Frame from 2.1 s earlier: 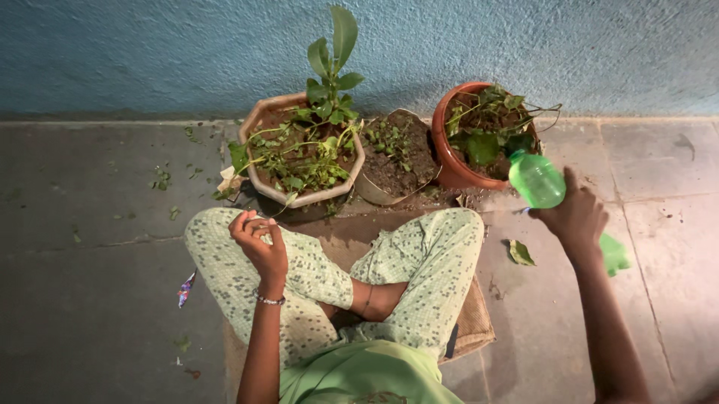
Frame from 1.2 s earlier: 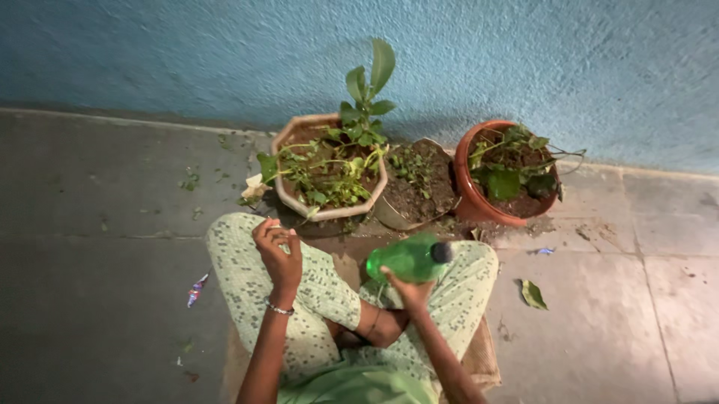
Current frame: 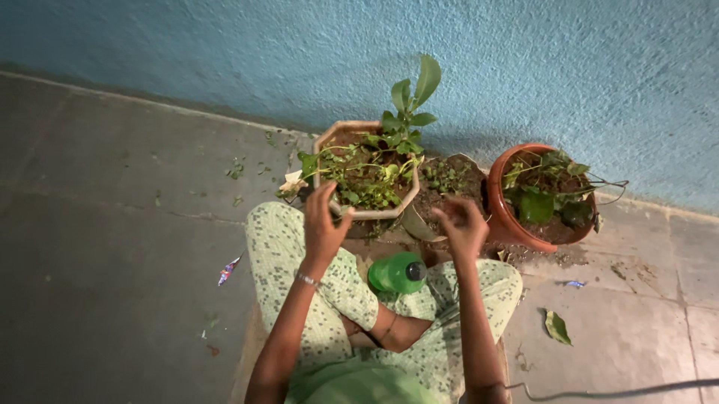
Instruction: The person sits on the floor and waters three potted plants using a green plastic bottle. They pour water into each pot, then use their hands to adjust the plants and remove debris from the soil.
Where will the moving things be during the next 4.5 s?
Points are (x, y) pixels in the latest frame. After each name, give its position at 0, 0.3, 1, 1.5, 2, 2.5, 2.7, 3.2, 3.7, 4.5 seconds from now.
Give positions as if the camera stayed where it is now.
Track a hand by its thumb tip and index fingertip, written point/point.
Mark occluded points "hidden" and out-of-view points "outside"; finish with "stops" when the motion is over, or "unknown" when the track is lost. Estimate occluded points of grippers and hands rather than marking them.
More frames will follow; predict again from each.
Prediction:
left hand: (354, 209)/(334, 183) (361, 195)/(363, 173) (348, 188)/(345, 176) (314, 167)/(321, 160) (300, 144)/(300, 132) (356, 181)/(352, 162) (343, 179)/(338, 157) (339, 209)/(322, 176) (334, 196)/(315, 171) (325, 176)/(325, 169)
right hand: (433, 211)/(449, 198) (379, 204)/(383, 171) (432, 159)/(416, 163) (390, 179)/(377, 160) (392, 158)/(386, 149) (392, 181)/(384, 149) (403, 180)/(410, 146) (411, 197)/(413, 191) (441, 188)/(438, 176) (464, 199)/(470, 194)

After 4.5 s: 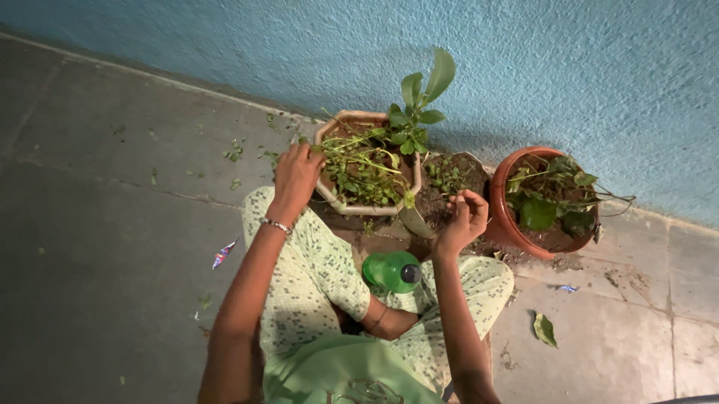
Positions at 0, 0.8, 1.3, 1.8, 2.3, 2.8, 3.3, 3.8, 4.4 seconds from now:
green plastic bottle: (391, 272) (391, 272) (391, 272) (391, 272) (391, 272) (391, 272) (391, 272) (391, 272) (390, 241)
left hand: (320, 166)/(320, 159) (314, 169)/(320, 159) (324, 156)/(323, 139) (330, 162)/(344, 146) (344, 181)/(349, 151) (353, 196)/(353, 158) (353, 196)/(345, 158) (341, 207)/(322, 178) (310, 199)/(292, 182)
right hand: (461, 198)/(467, 194) (394, 163)/(399, 155) (392, 161)/(392, 154) (377, 148)/(366, 137) (396, 170)/(381, 153) (393, 199)/(397, 190) (413, 174)/(412, 164) (418, 264)/(428, 243) (361, 256)/(396, 241)

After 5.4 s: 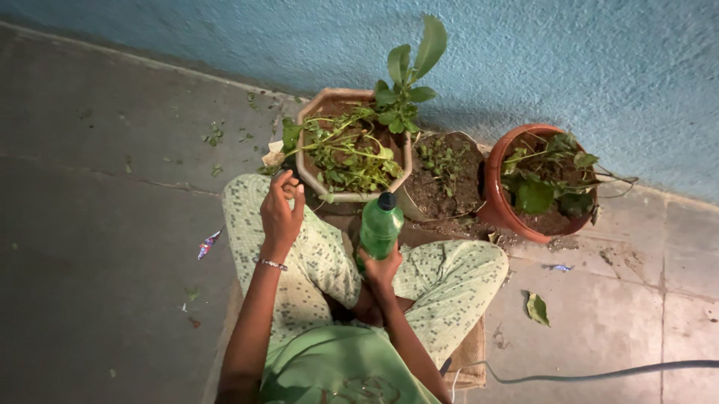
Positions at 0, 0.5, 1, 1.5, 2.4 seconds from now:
green plastic bottle: (380, 230) (378, 230) (383, 235) (383, 259) (380, 233)
right hand: (360, 247)/(381, 230) (356, 245)/(377, 233) (362, 260)/(385, 253) (368, 291)/(375, 280) (425, 224)/(365, 238)

